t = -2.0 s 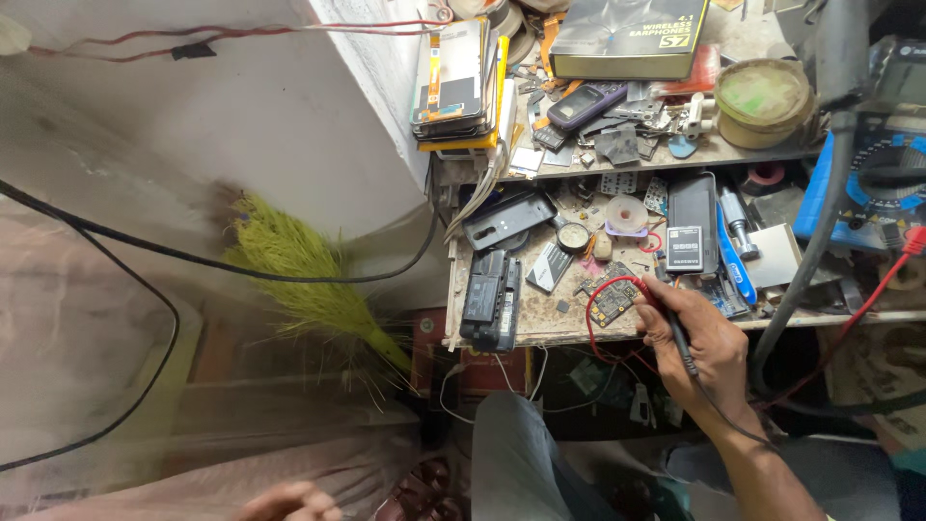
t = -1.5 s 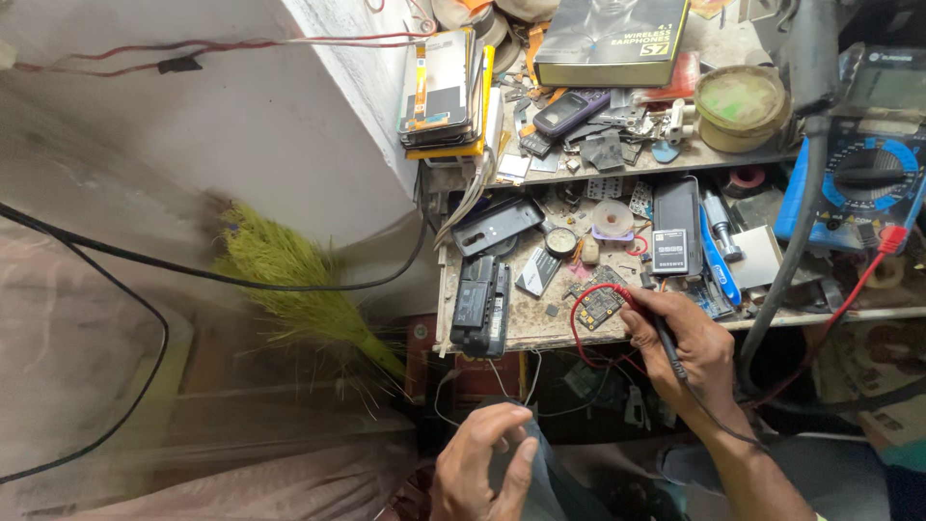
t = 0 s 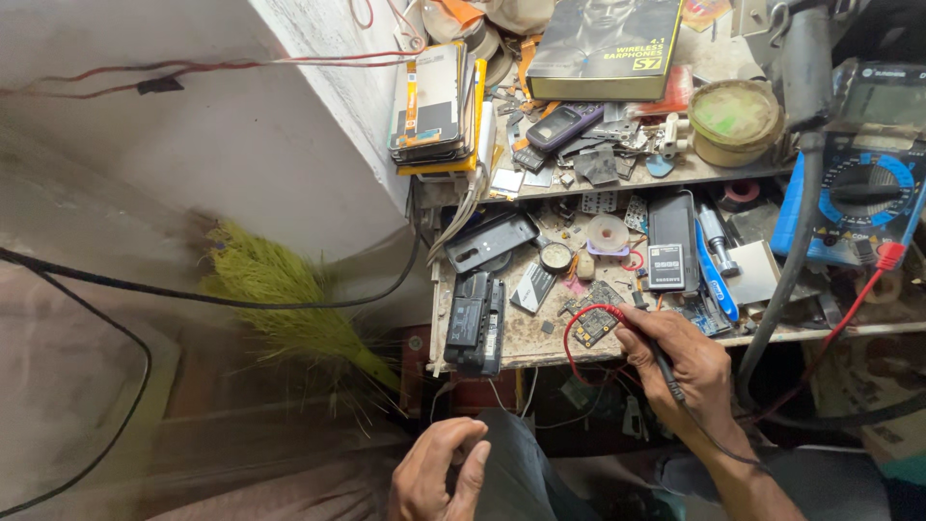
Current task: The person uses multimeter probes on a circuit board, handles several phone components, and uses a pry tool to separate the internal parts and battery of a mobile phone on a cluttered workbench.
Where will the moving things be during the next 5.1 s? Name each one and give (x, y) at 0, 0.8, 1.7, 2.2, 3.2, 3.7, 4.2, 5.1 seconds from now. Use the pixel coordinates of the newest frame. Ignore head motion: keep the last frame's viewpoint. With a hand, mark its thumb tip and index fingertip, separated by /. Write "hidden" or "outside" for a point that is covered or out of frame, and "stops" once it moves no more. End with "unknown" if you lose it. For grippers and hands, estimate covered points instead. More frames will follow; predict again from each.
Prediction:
red multimeter probe: (615, 311) (589, 416) (585, 418) (556, 366) (577, 311) (654, 315) (655, 309) (648, 303)
black multimeter probe: (663, 365) (644, 433) (659, 428) (739, 348) (679, 312) (679, 363) (708, 356) (676, 342)
left hand: (482, 444)/(475, 426) (555, 417)/(550, 398) (561, 422)/(563, 403) (554, 376)/(551, 356) (585, 319)/(583, 302) (631, 336)/(642, 316) (573, 410)/(574, 382) (394, 482)/(382, 468)
right hand: (618, 333)/(625, 305) (602, 434)/(598, 398) (625, 424)/(609, 395) (708, 340)/(697, 326) (637, 304)/(644, 307) (640, 337)/(642, 301) (665, 311)/(663, 306) (628, 297)/(637, 280)

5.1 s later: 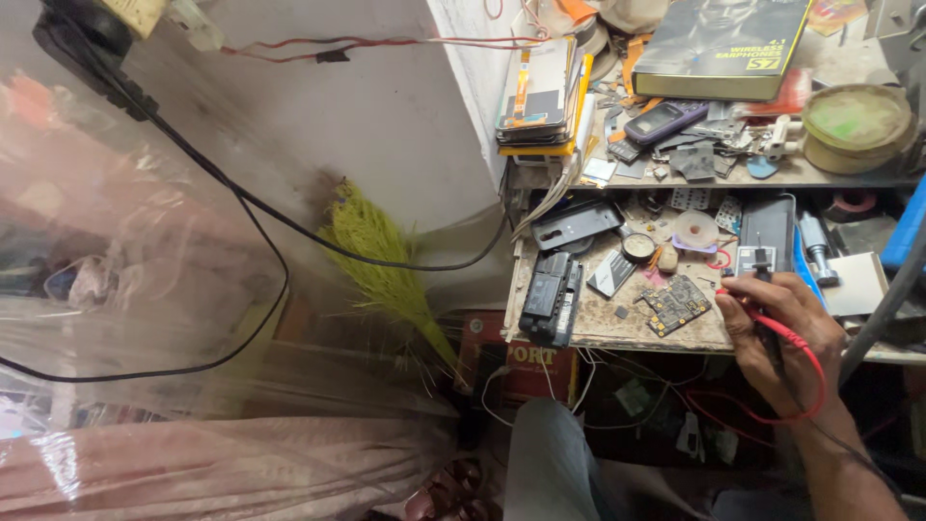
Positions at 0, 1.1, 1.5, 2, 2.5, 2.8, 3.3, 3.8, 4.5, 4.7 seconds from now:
red multimeter probe: (744, 305) (756, 325) (744, 319) (753, 307) (714, 257) (705, 363) hidden hidden hidden hidden
black multimeter probe: (771, 349) (772, 348) (763, 339) (751, 312) (740, 285) (789, 403) hidden hidden hidden hidden
blue smartphone: hidden hidden hidden (551, 391) (543, 418) (536, 423) (530, 398) (568, 410) (569, 417) (588, 412)
black phone case with patterned back: hidden hidden (413, 490) (551, 391) (543, 418) (536, 423) (530, 398) (568, 410) (569, 417) (588, 412)
left hand: (464, 437)/(455, 422) (433, 436)/(432, 441) (384, 423)/(391, 421) (480, 347)/(492, 339) (495, 356)/(507, 359) (481, 363)/(493, 366) (452, 367)/(469, 367) (497, 408)/(511, 393) (510, 363)/(527, 359) (527, 362)/(541, 366)
right hand: (721, 297)/(733, 280) (721, 301)/(729, 281) (704, 293)/(713, 284) (719, 282)/(726, 257) (704, 268)/(722, 226) (699, 390)/(688, 348) (710, 439)/(702, 428) (705, 429)/(688, 414) (640, 474)/(610, 430) (654, 470)/(627, 433)

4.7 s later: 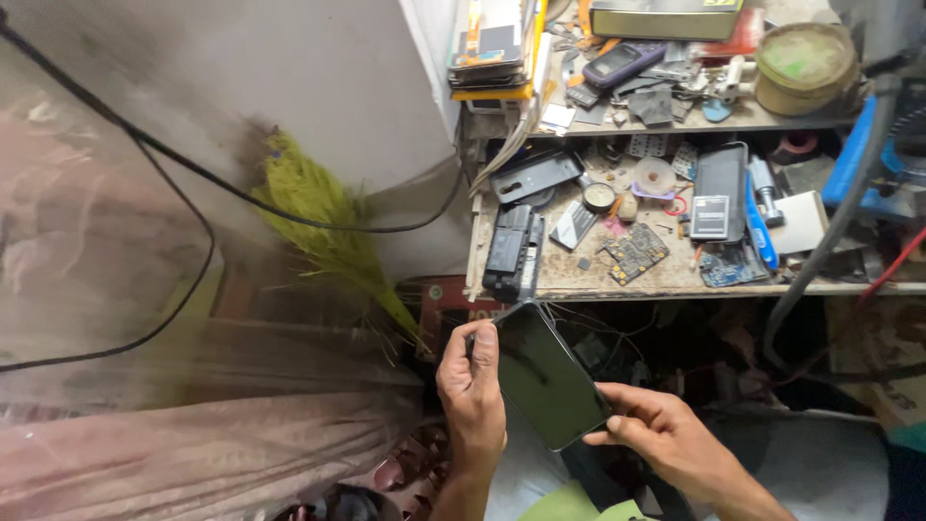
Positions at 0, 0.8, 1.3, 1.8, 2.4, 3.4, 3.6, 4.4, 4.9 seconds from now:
blue smartphone: (547, 375) (552, 382) (567, 371) (592, 371) (557, 370) (547, 372) (551, 373) (556, 392) (577, 382)
black phone case with patterned back: (547, 375) (554, 382) (575, 375) (602, 371) (569, 365) (561, 367) (563, 367) (568, 385) (593, 380)
left hand: (485, 333)/(498, 335) (497, 324)/(505, 361) (478, 320)/(509, 327) (497, 355)/(520, 327) (457, 352)/(490, 319) (449, 358)/(485, 321) (453, 359)/(490, 325) (462, 349)/(496, 330) (645, 446)/(546, 347)
right hand: (611, 421)/(584, 390) (613, 432)/(583, 407) (627, 441)/(605, 400) (643, 434)/(645, 375) (619, 439)/(615, 390) (620, 439)/(605, 384) (618, 441)/(606, 385) (618, 466)/(604, 396) (647, 458)/(643, 401)

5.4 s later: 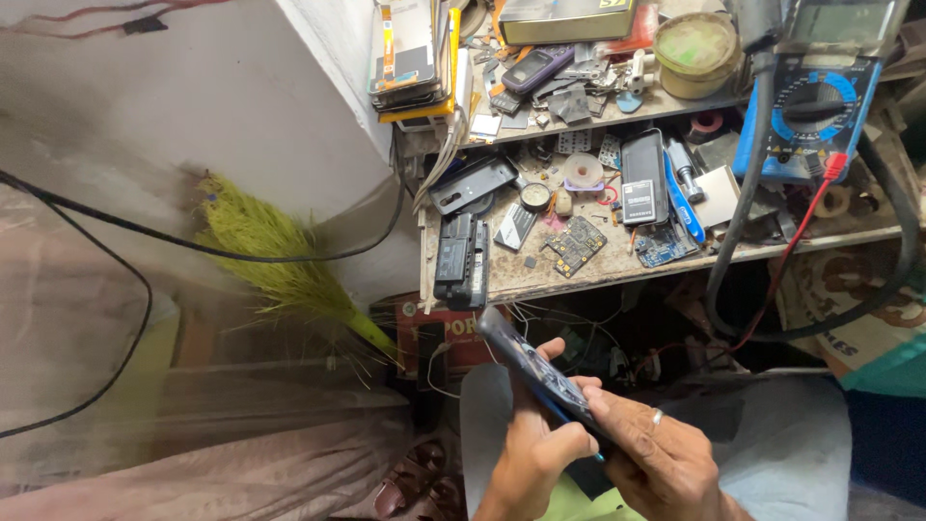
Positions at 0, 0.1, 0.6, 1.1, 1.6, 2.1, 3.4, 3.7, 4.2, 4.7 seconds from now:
blue smartphone: (544, 395) (545, 397) (526, 385) (520, 366) (538, 336) (566, 340) (584, 329) (589, 336) stops
black phone case with patterned back: (547, 376) (548, 375) (655, 240) (601, 204) stops
left hand: (583, 439)/(550, 345) (578, 434)/(558, 352) (523, 394)/(569, 382) (540, 380)/(547, 340) (597, 372)/(483, 306) (585, 386)/(511, 309) (544, 340)/(541, 296) (549, 347)/(549, 305) (555, 346)/(556, 307) (556, 353)/(553, 311)
right hand: (615, 425)/(599, 387) (621, 422)/(605, 386) (718, 292)/(714, 252) (662, 251)/(688, 223) (587, 337)/(570, 327) (613, 307)/(576, 310) (630, 300)/(598, 300) (638, 311)/(605, 306) (659, 360)/(633, 326) (648, 362)/(634, 314)

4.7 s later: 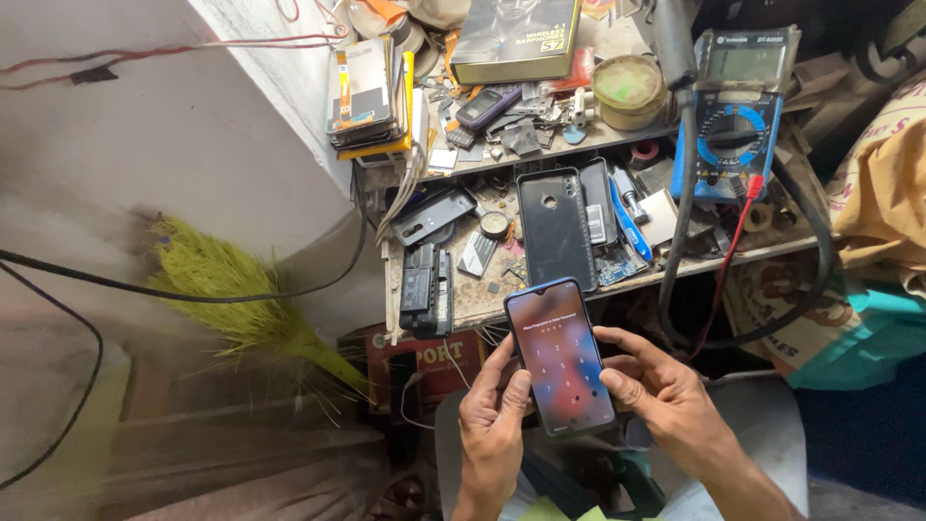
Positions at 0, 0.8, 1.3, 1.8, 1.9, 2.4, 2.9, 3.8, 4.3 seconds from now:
blue smartphone: (560, 359) (642, 336) (615, 339) (585, 386) (579, 391) (538, 390) (596, 409) (601, 430) (553, 397)
left hand: (524, 374)/(519, 334) (375, 483)/(368, 475) (415, 452)/(408, 448) (500, 432)/(498, 409) (527, 398)/(515, 356) (503, 364)/(512, 322) (579, 409)/(561, 356) (600, 428)/(573, 379) (523, 411)/(522, 375)
right hand: (608, 377)/(594, 333) (682, 348)/(662, 317) (654, 346)/(635, 310) (614, 375)/(591, 351) (614, 392)/(591, 360) (570, 478)/(562, 420) (619, 388)/(592, 370) (615, 404)/(580, 393) (590, 484)/(585, 413)

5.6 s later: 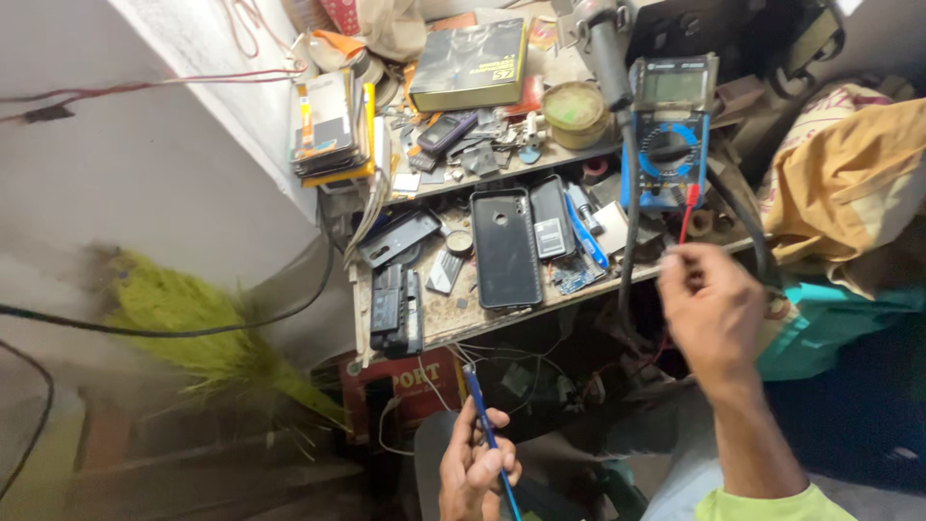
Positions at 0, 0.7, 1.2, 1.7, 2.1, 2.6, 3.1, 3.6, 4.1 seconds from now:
blue smartphone: (492, 439) (491, 431) (493, 433) (491, 434) (498, 433) (506, 440) (521, 428) (521, 421) (548, 434)
metal tweezers: hidden hidden hidden hidden hidden hidden (590, 219) (619, 195) (736, 335)
left hand: (492, 450)/(476, 398) (497, 447)/(478, 399) (497, 450)/(477, 402) (497, 451)/(472, 403) (503, 452)/(480, 404) (514, 455)/(491, 402) (538, 437)/(519, 396) (549, 433)/(488, 375) (589, 460)/(507, 387)
right hand: (668, 257)/(675, 253) (600, 273)/(601, 257) (642, 254)/(652, 247) (635, 254)/(636, 233) (588, 247)/(594, 246) (579, 248)/(600, 252) (592, 234)/(600, 235) (655, 220)/(639, 199) (660, 403)/(655, 389)

